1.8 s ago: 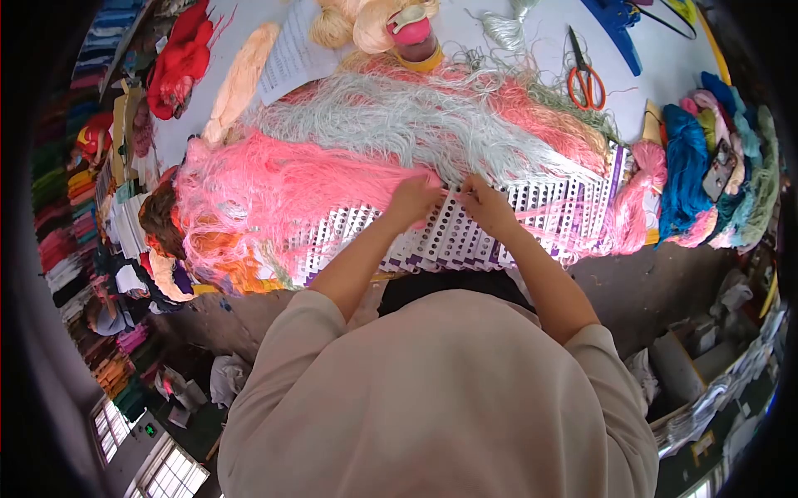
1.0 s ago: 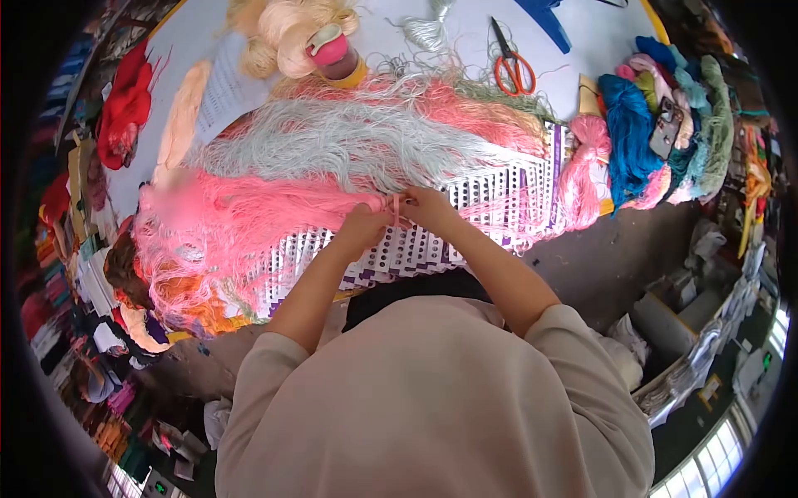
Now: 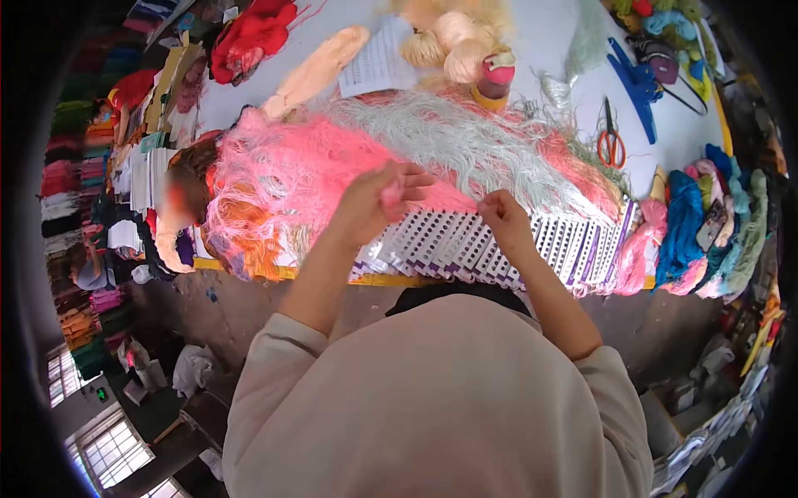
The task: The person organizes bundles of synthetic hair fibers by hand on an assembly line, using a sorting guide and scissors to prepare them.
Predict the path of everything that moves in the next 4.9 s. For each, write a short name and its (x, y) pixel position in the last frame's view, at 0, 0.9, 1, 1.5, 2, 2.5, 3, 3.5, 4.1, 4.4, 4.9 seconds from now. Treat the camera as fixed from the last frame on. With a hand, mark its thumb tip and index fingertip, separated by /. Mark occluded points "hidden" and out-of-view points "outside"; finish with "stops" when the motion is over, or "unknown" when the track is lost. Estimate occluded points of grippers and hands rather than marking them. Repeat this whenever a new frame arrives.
pink fiber bundle: (334, 168) (314, 203) (313, 206) (309, 215) (310, 215) (311, 215) (308, 218) (303, 218) (291, 225) (298, 219) (396, 205)
left hand: (391, 162)/(414, 169) (447, 220)/(483, 214) (446, 222)/(481, 217) (416, 207)/(470, 222) (434, 226)/(473, 229) (448, 237)/(467, 232) (421, 212)/(469, 232) (434, 240)/(472, 236) (410, 248)/(445, 244) (423, 242)/(457, 239) (393, 165)/(406, 173)
right hand: (481, 209)/(488, 204) (455, 232)/(455, 226) (457, 236)/(456, 231) (476, 244)/(471, 238) (459, 253)/(462, 251) (469, 255)/(471, 253) (490, 246)/(482, 246) (446, 261)/(446, 249) (438, 264)/(437, 262) (433, 264)/(434, 263) (603, 243)/(591, 244)

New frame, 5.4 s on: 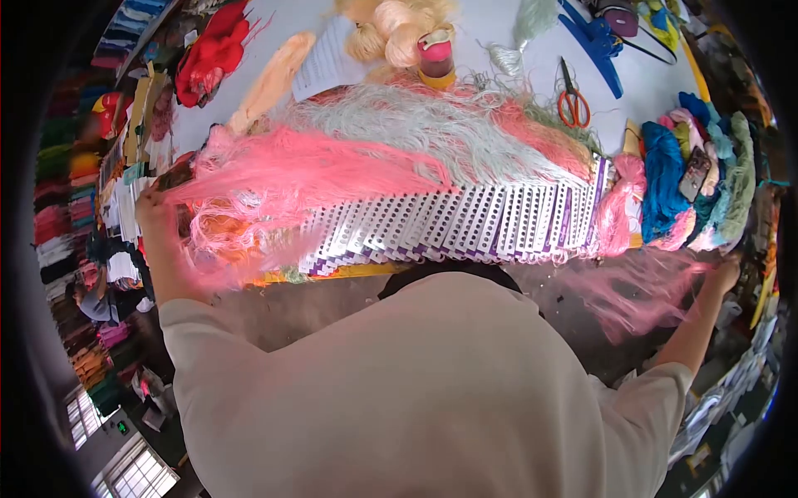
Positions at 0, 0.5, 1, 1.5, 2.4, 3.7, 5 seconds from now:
pink fiber bundle: (293, 168) (326, 162) (305, 166) (329, 160) (343, 163) (345, 164) (296, 187)
thin pink fiber strand: (642, 289) (598, 211) (591, 218) (570, 218) (563, 216) (556, 217) hidden
left hand: (156, 184)/(157, 179) (318, 183)/(317, 178) (260, 185)/(252, 190) (441, 180)/(441, 189) (466, 191)/(465, 196) (447, 198)/(447, 195) (394, 158)/(433, 150)
right hand: (730, 249)/(727, 252) (566, 161)/(567, 160) (524, 172)/(523, 174) (489, 183)/(491, 182) (481, 189)/(482, 186) (473, 199)/(476, 184) (454, 192)/(453, 187)

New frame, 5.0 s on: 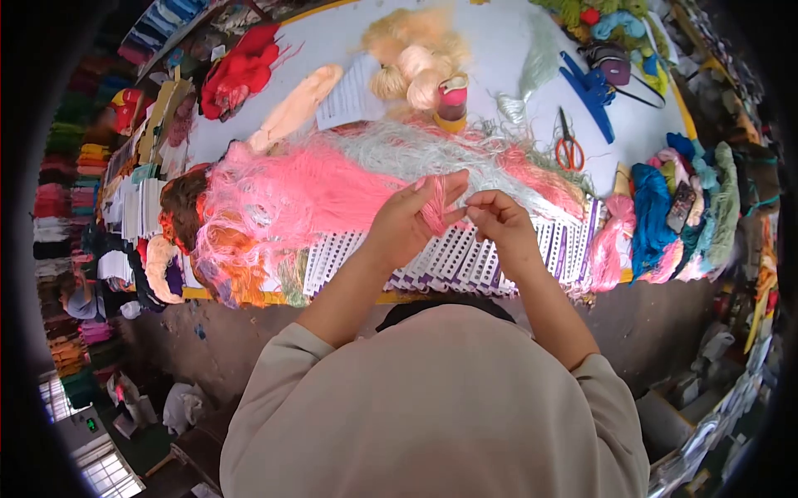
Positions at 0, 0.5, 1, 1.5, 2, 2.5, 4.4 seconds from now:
pink fiber bundle: (334, 193) (312, 213) (305, 224) (310, 223) (312, 219) (314, 213) (353, 185)
left hand: (425, 176)/(456, 174) (443, 207)/(472, 204) (425, 206)/(471, 215) (441, 217)/(469, 214) (436, 210)/(483, 218) (446, 207)/(480, 206) (425, 203)/(434, 208)
right hand: (472, 211)/(470, 207) (461, 229)/(460, 227) (477, 233)/(471, 232) (469, 232)/(465, 232) (453, 240)/(453, 236) (484, 223)/(479, 224) (554, 229)/(553, 226)

